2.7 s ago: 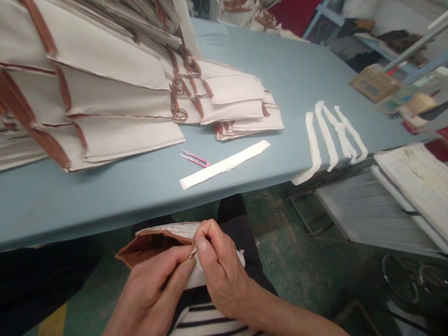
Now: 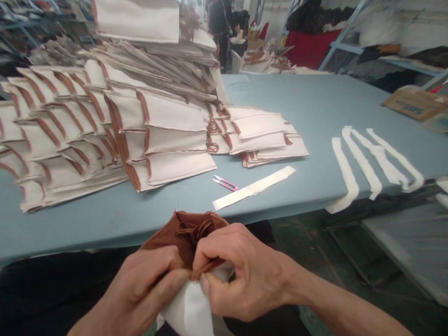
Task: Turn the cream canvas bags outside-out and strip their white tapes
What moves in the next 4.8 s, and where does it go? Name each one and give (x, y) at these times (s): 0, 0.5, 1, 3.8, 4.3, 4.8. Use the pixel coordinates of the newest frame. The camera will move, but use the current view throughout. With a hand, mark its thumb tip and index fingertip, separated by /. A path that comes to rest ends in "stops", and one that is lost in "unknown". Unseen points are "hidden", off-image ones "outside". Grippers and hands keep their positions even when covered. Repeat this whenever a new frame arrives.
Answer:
cream canvas bag with brown lining: (190, 275) (182, 287) (190, 287) (162, 335) outside (249, 318)
left hand: (184, 266)/(169, 292) (175, 296)/(161, 299) (200, 274)/(170, 312) unknown
right hand: (212, 281)/(209, 287) (197, 294)/(198, 299) (201, 288)/(206, 292) outside/(216, 312) unknown

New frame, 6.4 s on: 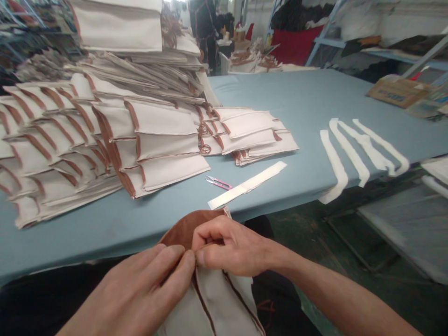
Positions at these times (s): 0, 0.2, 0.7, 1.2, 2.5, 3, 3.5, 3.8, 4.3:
cream canvas bag with brown lining: (209, 282) (206, 286) (198, 300) (202, 308) (214, 294) (213, 293) (202, 294) (204, 294) (212, 289)
left hand: (173, 278)/(204, 263) (179, 279)/(190, 268) (177, 292)/(162, 318) unknown
right hand: (202, 264)/(204, 268) (202, 268)/(205, 272) (201, 299)/(204, 307) (194, 303)/(197, 306) (198, 290)/(210, 263) (210, 264)/(211, 263) (199, 262)/(202, 269) (192, 258)/(196, 263) (202, 251)/(209, 259)

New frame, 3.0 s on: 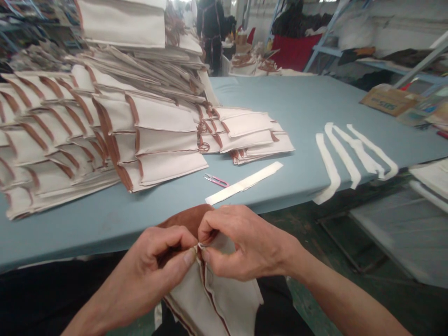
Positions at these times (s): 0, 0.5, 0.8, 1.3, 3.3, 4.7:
cream canvas bag with brown lining: (209, 280) (198, 282) (199, 282) (207, 278) (204, 291) (203, 274)
left hand: (195, 247)/(192, 274) (185, 252)/(172, 274) (179, 250)/(179, 270) (185, 248)/(183, 265) (184, 260)/(165, 283) (154, 265)/(164, 264)
right hand: (206, 253)/(208, 252) (196, 252)/(198, 258) (189, 248)/(192, 253) (198, 242)/(205, 250) (199, 267)/(192, 276) (227, 249)/(229, 256)

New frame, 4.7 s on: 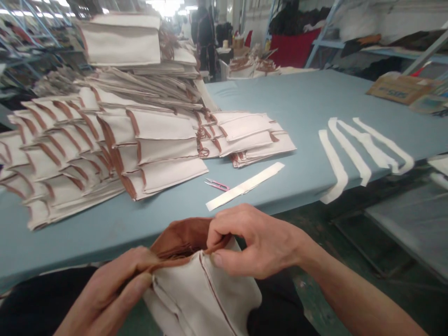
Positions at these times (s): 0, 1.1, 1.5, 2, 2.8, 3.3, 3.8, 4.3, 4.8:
cream canvas bag with brown lining: (197, 280) (207, 273) (204, 272) (205, 274) (208, 271) (204, 279) (196, 293) (188, 265) (197, 260)
left hand: (152, 271)/(163, 270) (200, 254)/(193, 277) (199, 256)/(186, 274) (200, 251)/(192, 270) (198, 244)/(189, 268) (193, 249)/(180, 274) unknown
right hand: (220, 255)/(222, 261) (202, 267)/(222, 256) (196, 269)/(213, 257) (195, 265)/(213, 255) (205, 242)/(204, 249) (210, 238)/(202, 251) (194, 235)/(193, 240) (187, 245)/(194, 240) (216, 257)/(204, 254)

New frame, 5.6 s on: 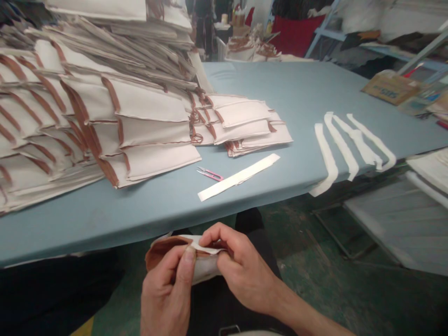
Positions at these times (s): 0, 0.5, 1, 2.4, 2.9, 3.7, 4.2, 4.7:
cream canvas bag with brown lining: (196, 259) (204, 256) (213, 254) (201, 244) (199, 242) (201, 244) (203, 249) (217, 247)
pink thread snips: (210, 174) (210, 174) (210, 174) (207, 174) (215, 210) (221, 228) (220, 231) (188, 239)
left hand: (192, 246)/(202, 255) (194, 250)/(204, 262) (202, 245)/(207, 249) (177, 239)/(189, 238) (177, 221)/(185, 225) (183, 224)/(189, 228) (189, 227)/(197, 228) (217, 232)/(220, 238)
right hand: (221, 261)/(201, 252) (226, 262)/(211, 255) (219, 254)/(220, 261) (208, 177)/(214, 176) (219, 211)/(223, 224) (222, 225)/(227, 237) (218, 230)/(220, 238) (200, 228)/(194, 235)

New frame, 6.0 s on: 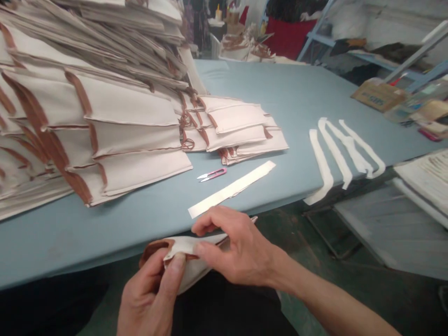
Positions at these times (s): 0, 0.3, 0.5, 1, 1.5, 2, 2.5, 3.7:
cream canvas bag with brown lining: (194, 259) (189, 257) (189, 265) (209, 278) (195, 261) (190, 266) (200, 260) (200, 260)
left hand: (182, 254)/(189, 252) (184, 252)/(187, 249) (185, 253)/(187, 251) (185, 250)/(194, 243) (184, 269)/(190, 272) (170, 262)/(174, 259) (192, 229)/(189, 214) (201, 226)/(198, 210)
right hand: (199, 241)/(198, 241) (202, 252)/(200, 250) (207, 255)/(200, 252) (228, 271)/(209, 261) (214, 240)/(216, 242) (203, 208)/(202, 212) (203, 206)/(204, 213) unknown

